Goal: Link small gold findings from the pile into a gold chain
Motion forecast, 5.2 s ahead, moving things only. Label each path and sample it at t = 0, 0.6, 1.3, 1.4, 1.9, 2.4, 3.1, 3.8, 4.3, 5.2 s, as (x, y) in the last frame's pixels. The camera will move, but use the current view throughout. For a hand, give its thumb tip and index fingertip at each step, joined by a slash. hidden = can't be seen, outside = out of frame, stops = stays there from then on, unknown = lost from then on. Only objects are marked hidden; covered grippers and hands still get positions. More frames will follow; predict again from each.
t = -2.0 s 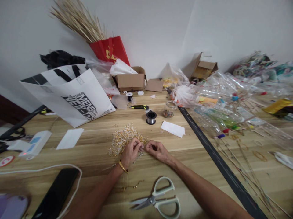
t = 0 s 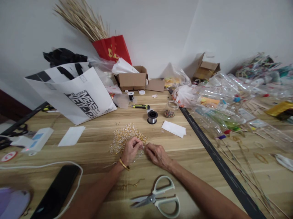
left hand: (143, 143)/(142, 145) (142, 142)/(141, 144) (143, 143)/(140, 145) (142, 144)/(140, 145) (141, 143)/(139, 144) (142, 142)/(141, 143) (146, 147)/(146, 147) (146, 145)/(146, 152) (146, 150)/(146, 151) (145, 149)/(146, 151)

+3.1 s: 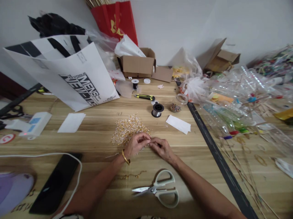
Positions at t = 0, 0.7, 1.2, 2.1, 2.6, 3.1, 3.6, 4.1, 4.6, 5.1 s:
thin beaded chain of linked findings: (148, 144) (148, 144) (148, 144) (149, 145) (149, 145) (149, 144) (148, 144) (147, 145) (147, 145) (142, 147)
right hand: (150, 144)/(148, 146) (153, 141)/(153, 143) (152, 141)/(153, 145) (152, 141)/(153, 144) (154, 140)/(154, 144) (155, 138)/(155, 141) (156, 137)/(156, 141) (156, 137)/(156, 140) (156, 137)/(156, 139) (167, 146)/(163, 138)

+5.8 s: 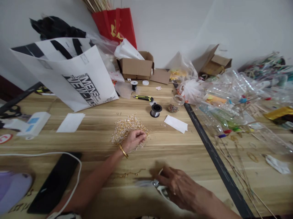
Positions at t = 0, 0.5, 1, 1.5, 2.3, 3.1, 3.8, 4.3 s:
white-handled scissors: (158, 186) (167, 158) (160, 154) (154, 148) (154, 147) (162, 154) (160, 172) (160, 172)
right hand: (167, 189)/(154, 179) (168, 170)/(163, 154) (158, 161)/(156, 153) (152, 156)/(152, 146) (155, 154)/(150, 144) (164, 161)/(157, 151) (152, 156)/(149, 149) (144, 140)/(145, 140)

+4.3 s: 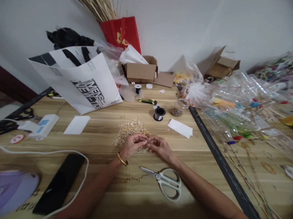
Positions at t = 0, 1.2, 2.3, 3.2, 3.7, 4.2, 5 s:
thin beaded chain of linked findings: (146, 145) (144, 145) (146, 153) (144, 157) (143, 158) (141, 159) (145, 159)
left hand: (147, 143)/(147, 138) (144, 140)/(144, 137) (139, 148)/(140, 150) (130, 156)/(130, 161) (126, 158)/(125, 163) (124, 157)/(123, 163) (140, 157)/(140, 158)
right hand: (147, 144)/(148, 144) (147, 150)/(148, 150) (156, 153)/(154, 154) (159, 155)/(157, 154) (159, 156)/(157, 154) (159, 158)/(159, 160) (158, 159)/(158, 161)

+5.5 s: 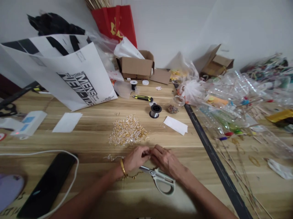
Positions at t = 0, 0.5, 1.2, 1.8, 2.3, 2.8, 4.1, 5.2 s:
right hand: (153, 157)/(151, 156) (152, 154)/(150, 155) (149, 130)/(149, 131) (156, 135)/(155, 136) (157, 151)/(156, 153) (159, 163)/(153, 163) (161, 140)/(158, 131) (153, 123)/(151, 120)

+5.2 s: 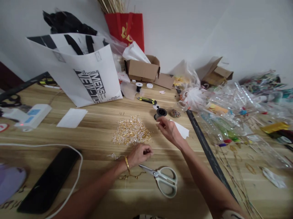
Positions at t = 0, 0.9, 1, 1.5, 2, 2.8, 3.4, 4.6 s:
thin beaded chain of linked findings: (115, 156) (118, 156) (118, 156) (120, 158) (121, 159) (120, 157) stops
left hand: (152, 155)/(152, 156) (154, 155)/(154, 156) (154, 155)/(154, 154) (158, 156)/(157, 159) (158, 156)/(155, 158) (156, 151)/(153, 152) stops
right hand: (158, 125)/(157, 122) (162, 146)/(157, 151) (164, 147)/(158, 151) (161, 161)/(154, 159) (164, 157)/(156, 154) (157, 153)/(156, 154) (162, 155)/(161, 156) (157, 154)/(154, 155)

